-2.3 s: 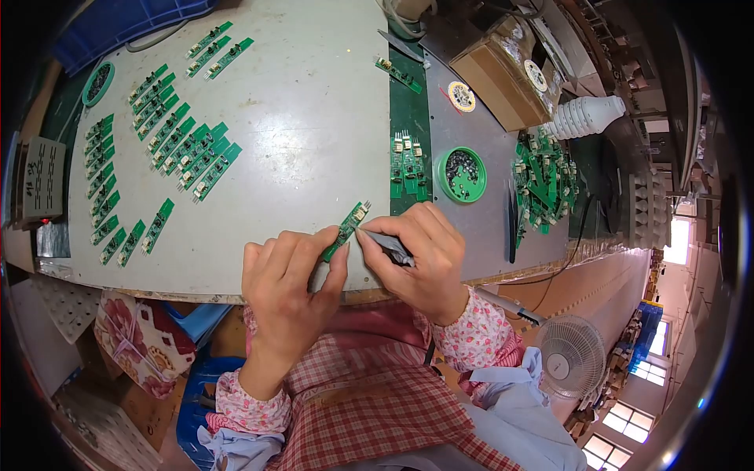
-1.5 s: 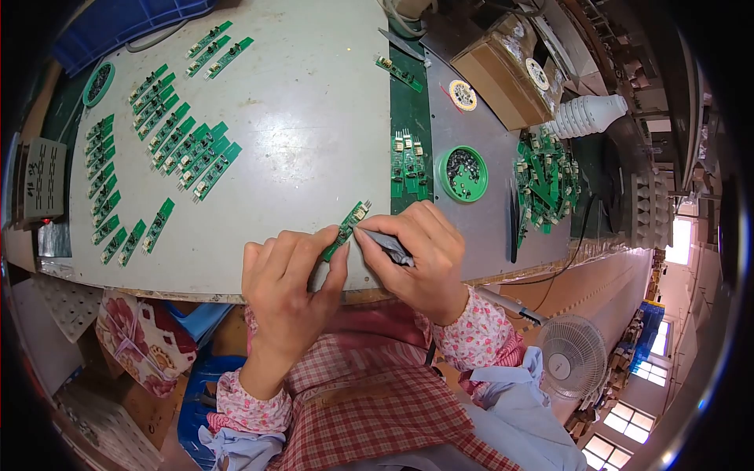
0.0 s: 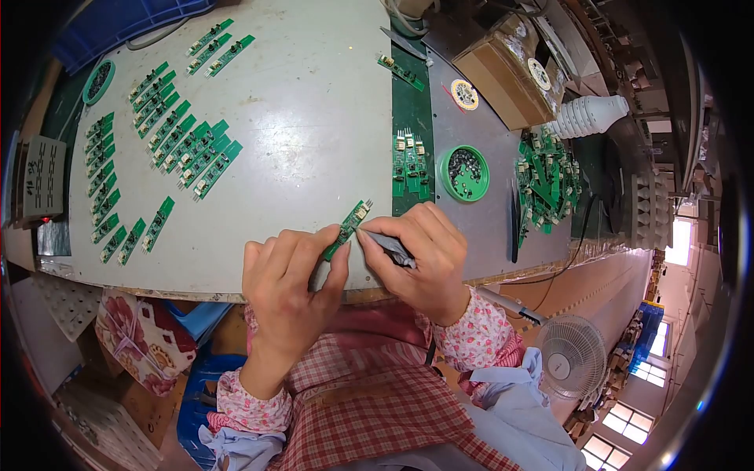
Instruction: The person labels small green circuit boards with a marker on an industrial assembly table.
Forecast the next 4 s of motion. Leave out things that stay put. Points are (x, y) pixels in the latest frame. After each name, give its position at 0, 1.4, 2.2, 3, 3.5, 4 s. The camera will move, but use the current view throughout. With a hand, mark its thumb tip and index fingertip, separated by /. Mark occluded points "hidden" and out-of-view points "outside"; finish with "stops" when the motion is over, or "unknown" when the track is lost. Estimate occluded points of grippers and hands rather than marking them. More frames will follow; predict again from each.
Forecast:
small green circuit board: (348, 228) (348, 229) (337, 235) (322, 221) (326, 228) (338, 228)
gray-black marker: (390, 247) (392, 248) (465, 245) (436, 241) (398, 221) (397, 232)
left hand: (337, 248)/(336, 233) (336, 248)/(335, 232) (345, 249)/(308, 208) (306, 252)/(291, 241) (301, 252)/(288, 238) (326, 257)/(320, 242)
right hand: (367, 236)/(373, 227) (369, 235)/(375, 228) (437, 233)/(444, 223) (411, 236)/(415, 223) (373, 220)/(378, 205) (368, 225)/(377, 216)

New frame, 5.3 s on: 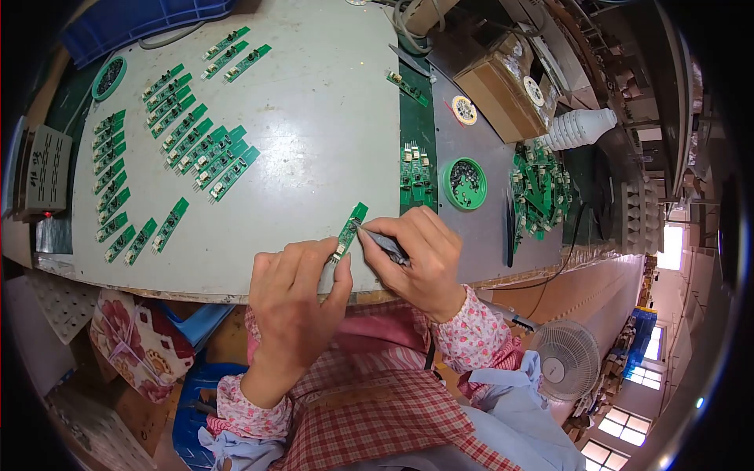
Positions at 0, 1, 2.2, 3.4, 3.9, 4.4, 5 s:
small green circuit board: (350, 231) (349, 231) (347, 233) (353, 239) (351, 239) (352, 239) (274, 197)
gray-black marker: (386, 245) (387, 245) (392, 244) (405, 240) (400, 239) (405, 237) (469, 234)
left hand: (336, 261)/(334, 242) (337, 261)/(333, 242) (334, 260)/(330, 242) (322, 261)/(332, 238) (321, 263)/(330, 238) (318, 260)/(331, 239) (258, 229)/(251, 212)
right hand: (367, 234)/(374, 228) (369, 235)/(377, 230) (371, 235)/(380, 228) (378, 239)/(382, 229) (374, 239)/(378, 228) (379, 235)/(383, 226) (439, 225)/(444, 219)

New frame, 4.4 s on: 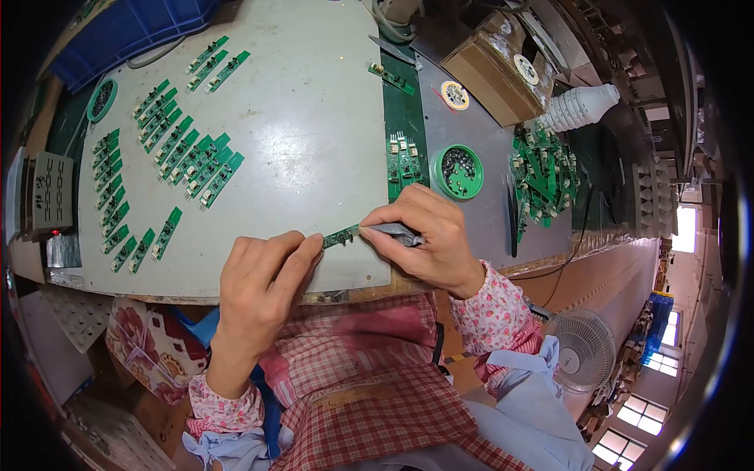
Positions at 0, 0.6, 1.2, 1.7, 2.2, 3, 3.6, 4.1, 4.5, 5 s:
small green circuit board: (341, 237) (261, 200) (239, 79) (230, 77) stops
small green circuit board: (392, 79) (392, 79) (392, 79) (392, 79) (397, 80) (340, 227) (344, 222) stops
gray-black marker: (394, 232) (463, 225) (477, 232) (487, 240) (489, 236) (447, 222) (401, 217) (409, 220) (403, 234) (387, 234)
left hand: (308, 259)/(316, 238) (247, 232)/(237, 217) (228, 97)/(217, 90) (221, 89)/(209, 83) (385, 82)/(387, 68) (321, 250)/(307, 226) (320, 245)/(314, 235) (327, 245)/(321, 226) (333, 248)/(326, 232) (335, 248)/(327, 234)
right hand: (368, 231)/(370, 221) (431, 217)/(436, 211) (448, 224)/(449, 216) (461, 232)/(463, 224) (469, 226)/(470, 218) (433, 229)/(432, 211) (381, 225)/(383, 208) (379, 223)/(383, 208) (378, 229)/(384, 219) (369, 227)/(374, 219)

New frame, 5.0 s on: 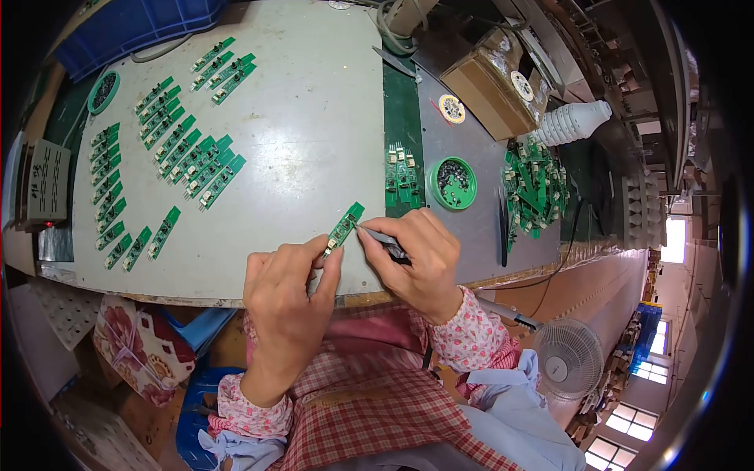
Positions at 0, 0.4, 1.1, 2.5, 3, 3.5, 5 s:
gray-black marker: (384, 241) (382, 243) (380, 246) (378, 247) (401, 240) (391, 241) (409, 225)
right hand: (366, 234)/(372, 226) (364, 234)/(369, 224) (364, 235)/(366, 224) (361, 237)/(367, 228) (374, 236)/(382, 227) (369, 235)/(374, 226) (379, 228)/(385, 216)

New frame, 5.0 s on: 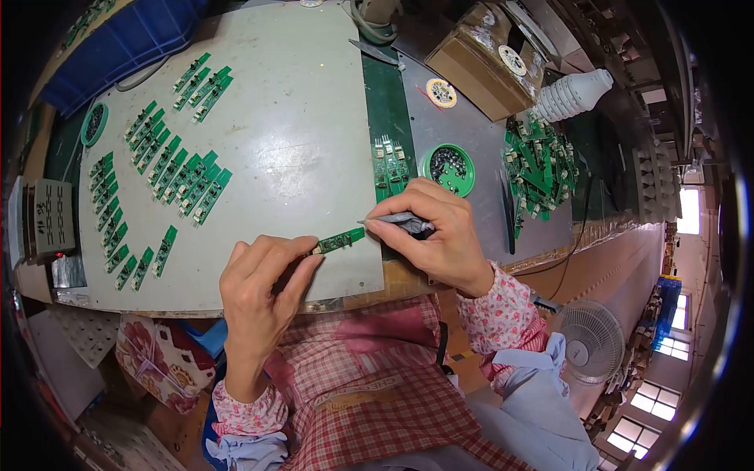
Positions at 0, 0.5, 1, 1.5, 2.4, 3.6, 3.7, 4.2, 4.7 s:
small green circuit board: (339, 241) (338, 244) (338, 244) (337, 227) (339, 224) stops
gray-black marker: (401, 221) (391, 234) (391, 233) (406, 236) (378, 243) (371, 246) (372, 245) (372, 239) (369, 239)
right hand: (370, 227)/(374, 214) (364, 241)/(365, 229) (365, 238)/(366, 229) (375, 235)/(381, 227) (357, 235)/(360, 229) (350, 240)/(353, 230) (351, 240)/(354, 230) (351, 234)/(354, 226) (348, 235)/(350, 225)

